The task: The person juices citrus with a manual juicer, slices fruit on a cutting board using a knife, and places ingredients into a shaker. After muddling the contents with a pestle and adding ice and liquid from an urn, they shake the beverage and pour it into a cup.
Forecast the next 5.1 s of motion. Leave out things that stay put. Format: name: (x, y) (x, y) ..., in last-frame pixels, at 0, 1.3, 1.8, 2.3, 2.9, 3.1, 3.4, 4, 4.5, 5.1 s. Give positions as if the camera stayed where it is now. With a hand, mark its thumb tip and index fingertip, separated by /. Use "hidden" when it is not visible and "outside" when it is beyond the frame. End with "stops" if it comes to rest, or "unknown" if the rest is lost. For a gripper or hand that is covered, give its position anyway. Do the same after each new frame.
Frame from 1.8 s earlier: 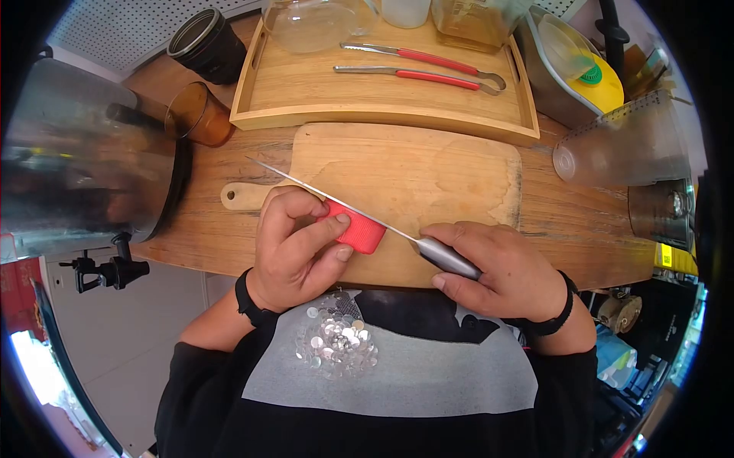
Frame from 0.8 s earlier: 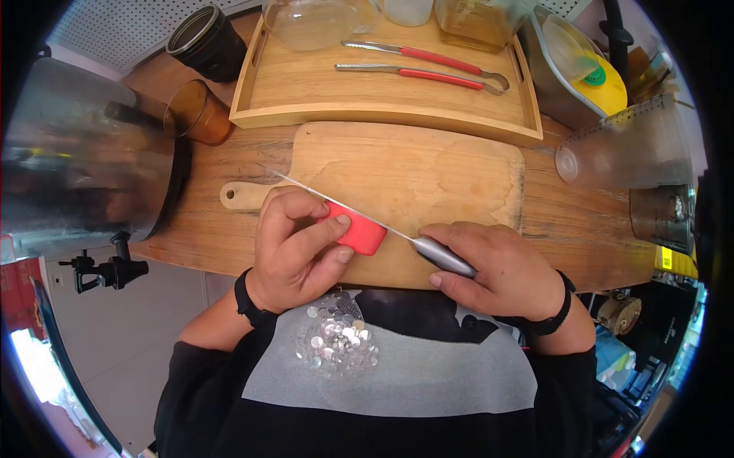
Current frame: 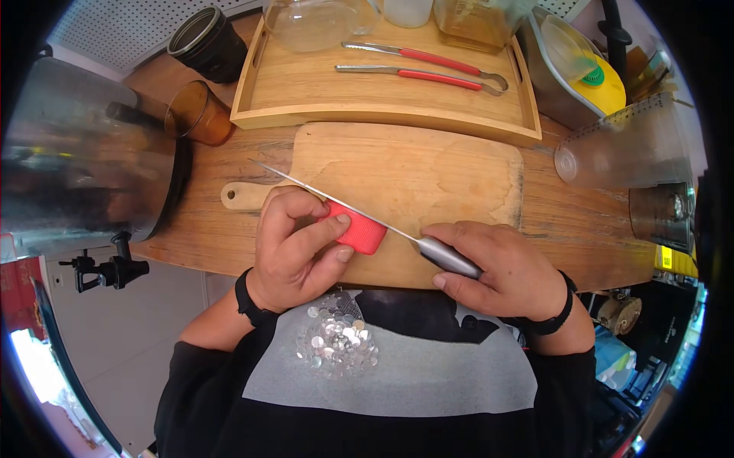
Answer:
left hand: (348, 249)/(346, 220) (348, 248)/(346, 219) (348, 248)/(346, 220) (349, 247)/(345, 218) (350, 246)/(347, 217) (348, 244)/(355, 222) (343, 241)/(360, 228) (349, 248)/(359, 228) (363, 255)/(355, 221) (357, 250)/(353, 218)

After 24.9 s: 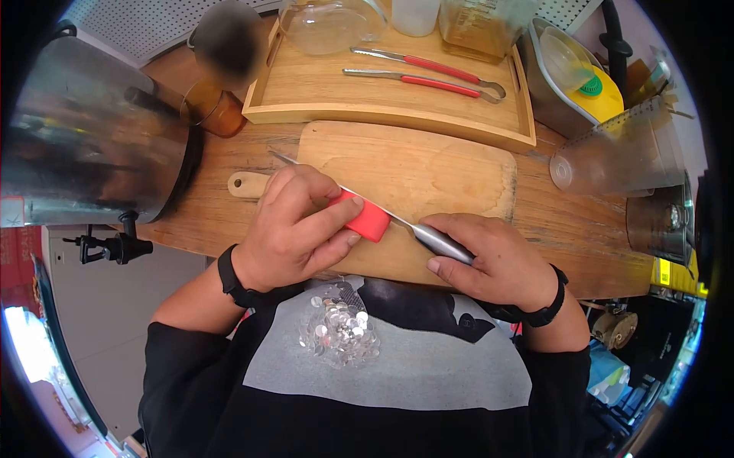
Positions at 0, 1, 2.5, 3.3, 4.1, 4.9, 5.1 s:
stainless steel kitchen knife: (373, 204) (374, 208) (340, 194) (385, 92) (396, 93) (424, 120) (424, 120)
red plastic cap: (362, 216) (360, 211) (306, 307) (315, 251) (280, 66) (260, 86) (260, 86)
left hand: (348, 235)/(359, 205) (347, 233)/(351, 203) (347, 281)/(381, 257) (332, 263)/(349, 241) (294, 85)/(288, 69) (535, 304)/(544, 301) (533, 283)/(542, 281)
right hand: (434, 269)/(424, 226) (431, 266)/(423, 226) (398, 268)/(389, 225) (462, 131)/(450, 90) (471, 110)/(450, 92) (145, 320)/(164, 288) (173, 324)/(204, 282)

